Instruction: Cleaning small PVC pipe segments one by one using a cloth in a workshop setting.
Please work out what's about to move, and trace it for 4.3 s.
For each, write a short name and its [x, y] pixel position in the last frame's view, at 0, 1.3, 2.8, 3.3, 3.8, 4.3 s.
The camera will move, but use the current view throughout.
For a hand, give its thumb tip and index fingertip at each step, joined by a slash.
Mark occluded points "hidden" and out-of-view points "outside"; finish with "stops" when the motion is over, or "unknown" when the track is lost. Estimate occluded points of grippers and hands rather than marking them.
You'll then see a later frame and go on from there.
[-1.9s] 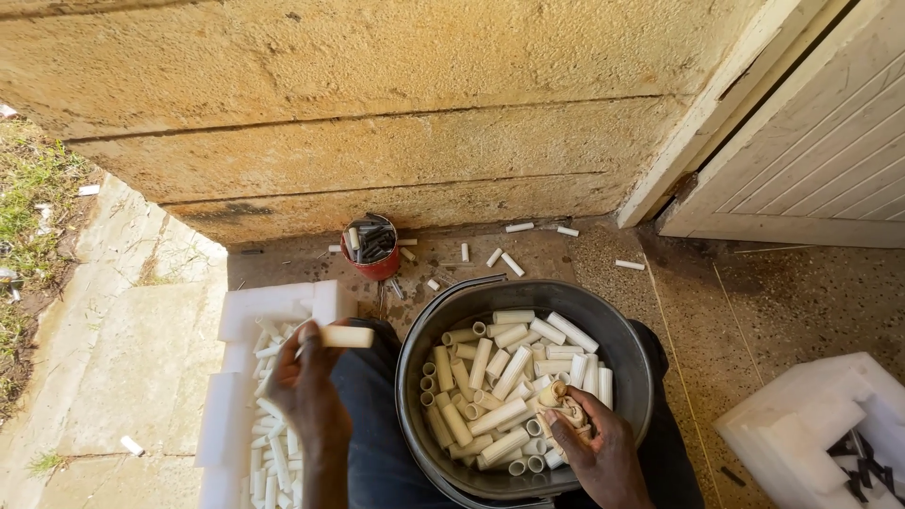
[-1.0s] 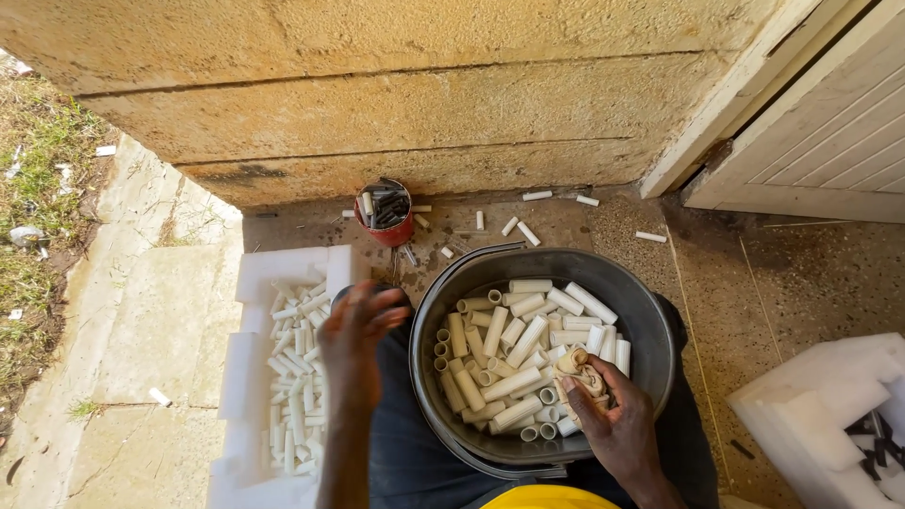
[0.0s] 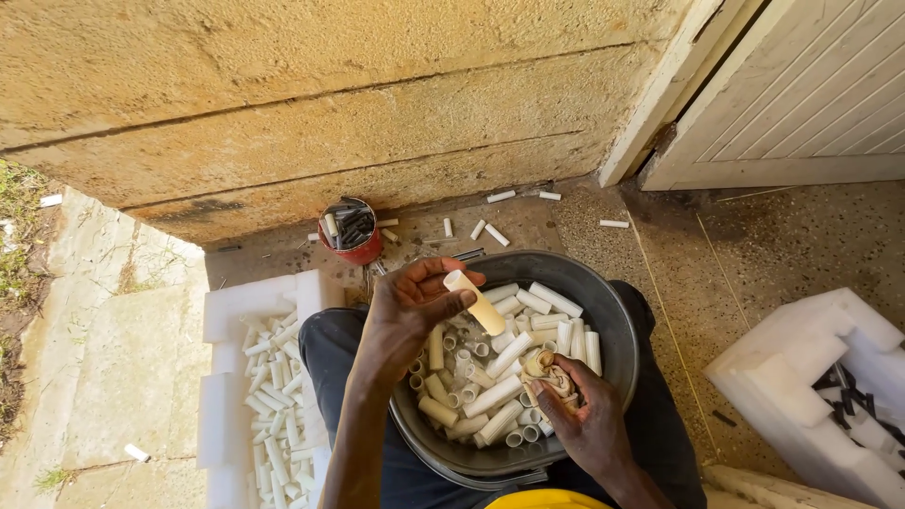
cream cleaning cloth: [549, 376] [482, 354] [514, 372] [508, 371] [511, 378] [542, 389]
white PVC pipe segment: [474, 303] [476, 324] [492, 346] [486, 330] [487, 346] hidden
left hand: [475, 296]/[469, 272] [458, 305]/[483, 305] [477, 308]/[499, 302] [467, 301]/[500, 334] [472, 313]/[500, 321] [242, 376]/[239, 371]
right hand: [537, 387]/[544, 358] [475, 370]/[479, 331] [499, 336]/[481, 329] [492, 343]/[474, 337] [499, 350]/[482, 343] [541, 366]/[528, 350]

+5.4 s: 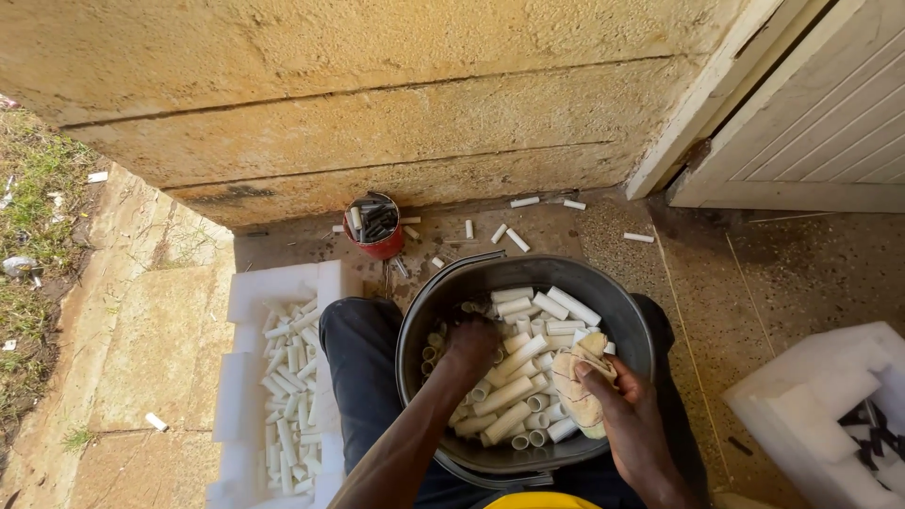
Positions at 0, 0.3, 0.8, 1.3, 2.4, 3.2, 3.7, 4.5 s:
cream cleaning cloth: [581, 382] [579, 380] [579, 381] [517, 327] [538, 355] [541, 351] [541, 379] [552, 393]
white PVC pipe segment: hidden hidden [500, 324] [503, 330] [516, 349] [538, 342] [523, 334] [281, 366]
left hand: [485, 348]/[487, 346] [479, 382]/[484, 375] [499, 320]/[498, 301] [496, 298]/[506, 304] [510, 308]/[534, 315] [552, 382]/[525, 306] [532, 362]/[517, 311] [312, 367]/[282, 353]
right hand: [582, 369]/[573, 352] [576, 367]/[568, 354] [578, 365]/[573, 347] [503, 354]/[513, 311] [519, 336]/[508, 315] [548, 309]/[523, 303] [542, 332]/[517, 322] [549, 368]/[543, 354]

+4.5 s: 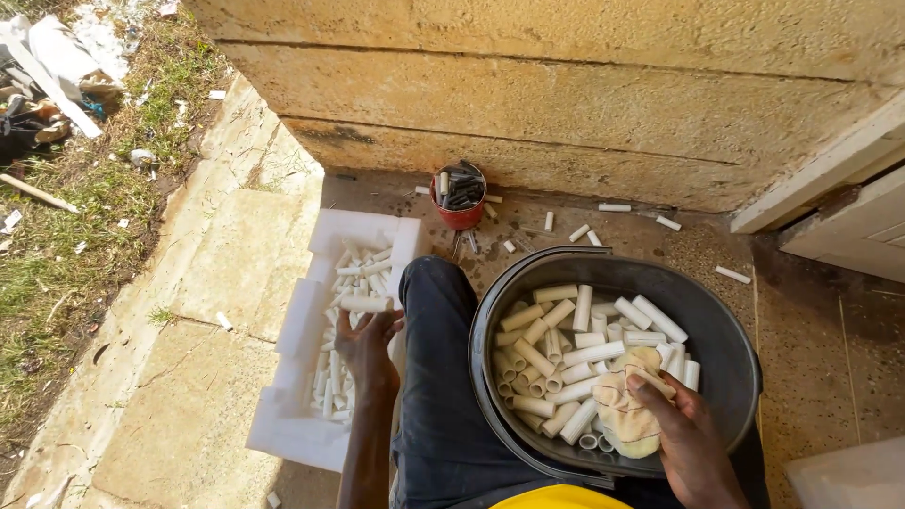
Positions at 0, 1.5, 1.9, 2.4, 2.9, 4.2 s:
cream cleaning cloth: [629, 402] [677, 383] [672, 383] [671, 383] [646, 377] [623, 370]
white PVC pipe segment: hidden hidden [584, 334] [611, 306] [585, 329] [611, 338]
left hand: [395, 311]/[368, 291] [553, 340]/[555, 343] [588, 343]/[602, 317] [628, 326]/[620, 290] [599, 312]/[605, 307] [593, 293]/[639, 321]
right hand: [634, 377]/[626, 361] [654, 388]/[664, 376] [649, 388]/[660, 371] [651, 390]/[679, 363] [653, 367]/[667, 338] [619, 337]/[599, 324]

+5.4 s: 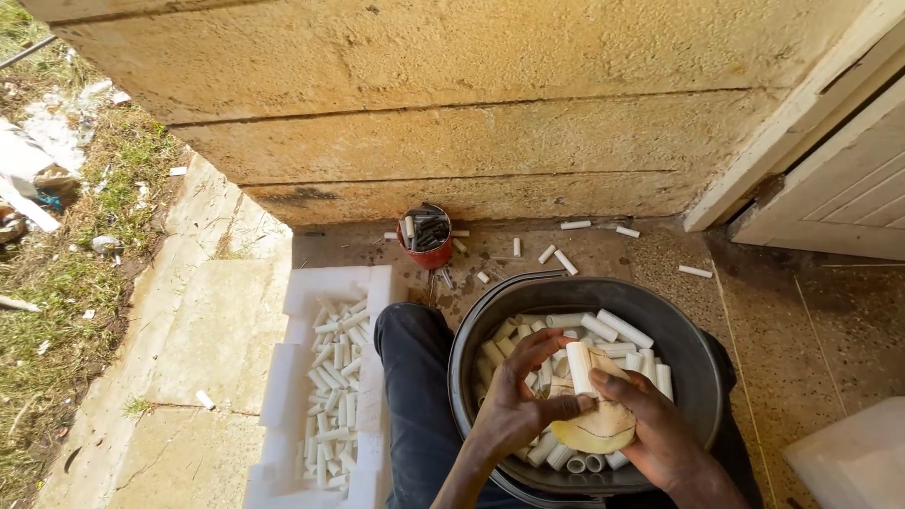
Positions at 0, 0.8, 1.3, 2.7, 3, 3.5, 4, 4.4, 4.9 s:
cream cleaning cloth: [597, 409] [638, 401] [645, 399] [633, 393] [637, 393] [638, 393] [604, 359] [589, 346] [574, 351]
white PVC pipe segment: hidden hidden hidden [545, 339] [536, 315] [575, 354] [588, 341] [570, 340] [580, 369]
left hand: [592, 398]/[580, 342] [342, 389]/[347, 394] [307, 380]/[299, 389] [547, 348]/[560, 325] [529, 325]/[542, 300] [574, 367]/[578, 340] [592, 355]/[595, 320] [590, 371]/[576, 309] [579, 389]/[568, 323]
right hand: [597, 372]/[580, 357] [619, 411]/[632, 400] [627, 401]/[641, 395] [614, 403]/[625, 403] [615, 401]/[638, 418] [615, 400]/[636, 414] [597, 334]/[588, 333] [590, 335]/[563, 336] [586, 353]/[568, 355]

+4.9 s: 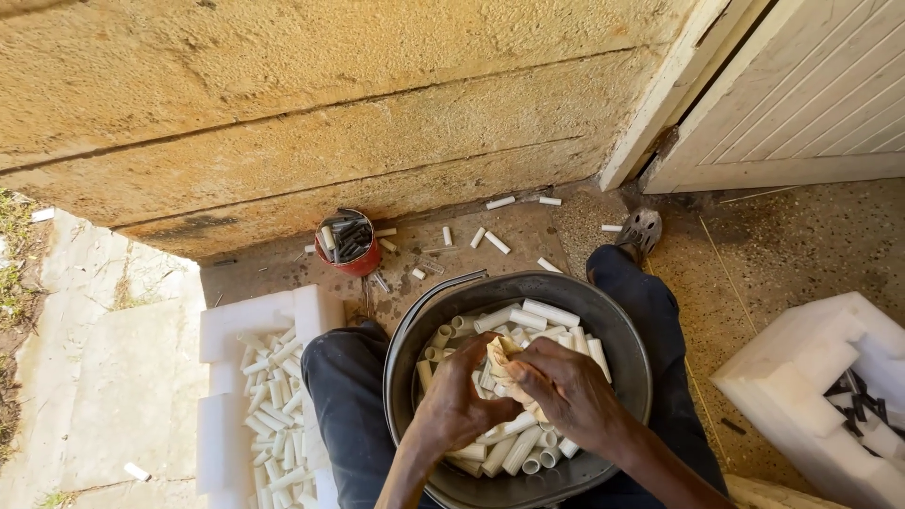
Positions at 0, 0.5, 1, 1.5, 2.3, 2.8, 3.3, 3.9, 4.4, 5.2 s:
cream cleaning cloth: [505, 365] [511, 339] [538, 361] [530, 370] [573, 373] [581, 382] stops
white PVC pipe segment: [515, 382] [521, 376] [522, 361] [511, 374] [471, 373] [487, 384] [380, 361] hidden hidden hidden
left hand: [517, 403]/[496, 331] [532, 413]/[510, 332] [540, 394]/[520, 326] [531, 411]/[503, 339] [492, 400]/[450, 343] [510, 415]/[468, 351] [412, 380]/[342, 340] [275, 463]/[274, 463] [236, 407]/[233, 398] [502, 372]/[497, 335]
right hand: [516, 369]/[501, 367] [517, 347]/[519, 344] [539, 327]/[509, 325] [513, 361]/[511, 325] [564, 364]/[572, 340] [570, 381]/[574, 356] [575, 373]/[580, 355] [575, 377]/[581, 358] [580, 376]/[585, 358] [574, 383]/[577, 362]

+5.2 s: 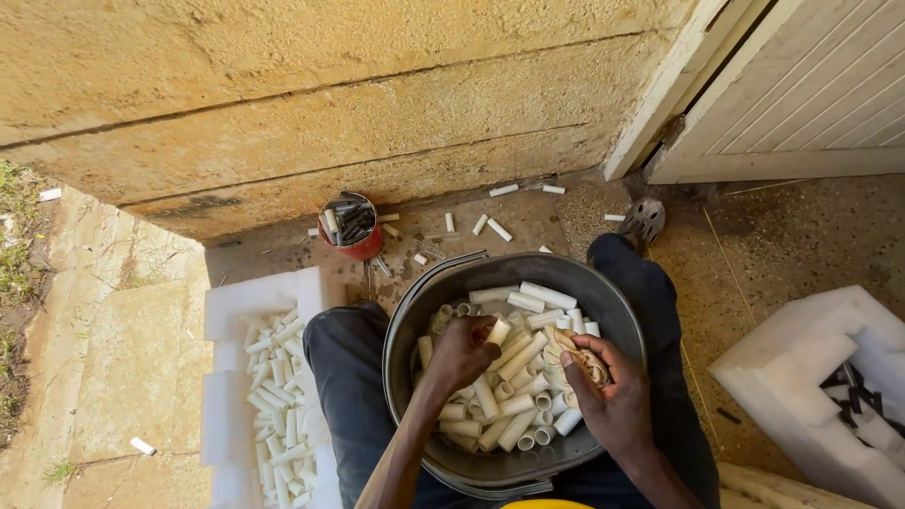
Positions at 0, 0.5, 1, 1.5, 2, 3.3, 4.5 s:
cream cleaning cloth: [574, 359] [573, 359] [569, 359] [537, 366] [543, 380] [557, 375] [500, 381]
white PVC pipe segment: [496, 335] [481, 336] [493, 342] [512, 358] [524, 365] [544, 363] hidden
left hand: [497, 350]/[494, 314] [495, 348]/[487, 332] [487, 331]/[494, 308] [511, 344]/[514, 322] [520, 340]/[522, 332] outside [461, 329]/[459, 286]
right hand: [567, 359]/[571, 341] [563, 360]/[568, 341] [557, 353]/[561, 334] [529, 347]/[525, 329] [533, 360]/[523, 327] [546, 355]/[553, 332] [490, 384]/[485, 342]

